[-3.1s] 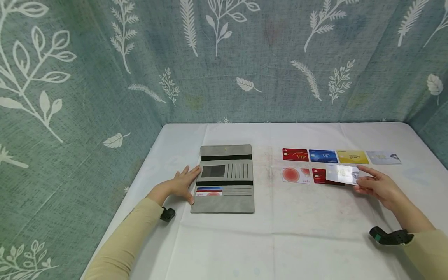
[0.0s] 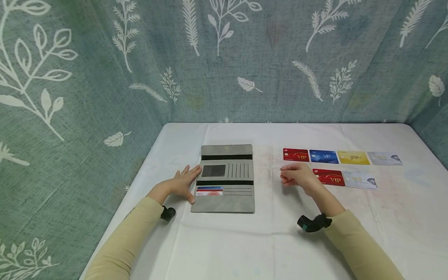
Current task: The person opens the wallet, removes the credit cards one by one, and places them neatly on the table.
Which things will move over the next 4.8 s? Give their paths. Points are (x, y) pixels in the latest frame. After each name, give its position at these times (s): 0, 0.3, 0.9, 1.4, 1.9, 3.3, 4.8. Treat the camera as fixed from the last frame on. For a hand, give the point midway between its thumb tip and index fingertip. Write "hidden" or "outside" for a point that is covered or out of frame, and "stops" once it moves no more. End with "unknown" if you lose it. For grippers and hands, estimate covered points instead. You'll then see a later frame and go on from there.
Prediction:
right hand: (272, 171) (250, 176) (222, 185) (214, 187) stops

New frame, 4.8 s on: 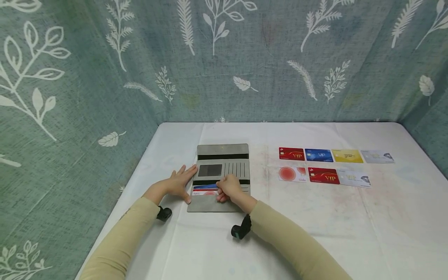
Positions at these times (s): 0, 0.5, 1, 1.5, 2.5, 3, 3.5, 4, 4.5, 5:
blue VIP card: (206, 187) (206, 187) (205, 187) (206, 187) (206, 185) (206, 184) (206, 182) (206, 180) (209, 177) (215, 176)
right hand: (209, 186) (209, 186) (209, 188) (209, 184) (210, 182) (210, 186) (211, 180) (209, 177) (211, 176) (218, 171)

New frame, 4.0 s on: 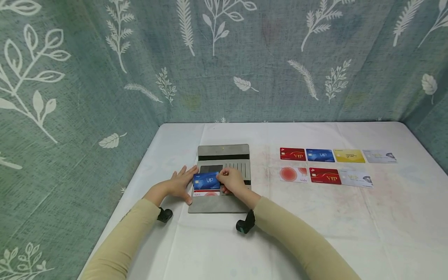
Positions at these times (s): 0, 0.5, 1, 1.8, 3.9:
blue VIP card: (206, 181) (210, 178) (216, 177) (239, 180) hidden
right hand: (210, 178) (211, 176) (219, 172) (242, 176) unknown

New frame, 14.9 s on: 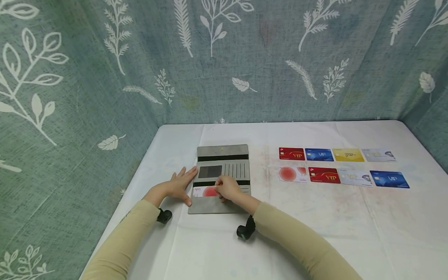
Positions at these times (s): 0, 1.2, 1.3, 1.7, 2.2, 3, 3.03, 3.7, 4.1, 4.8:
white card with red circles: (206, 191) (206, 190) (206, 190) (206, 189) (206, 187) (214, 183) (215, 183) (241, 187) (262, 188) (287, 194)
right hand: (207, 188) (207, 186) (206, 187) (206, 186) (207, 182) (215, 179) (216, 179) (243, 181) (263, 183) (289, 189)

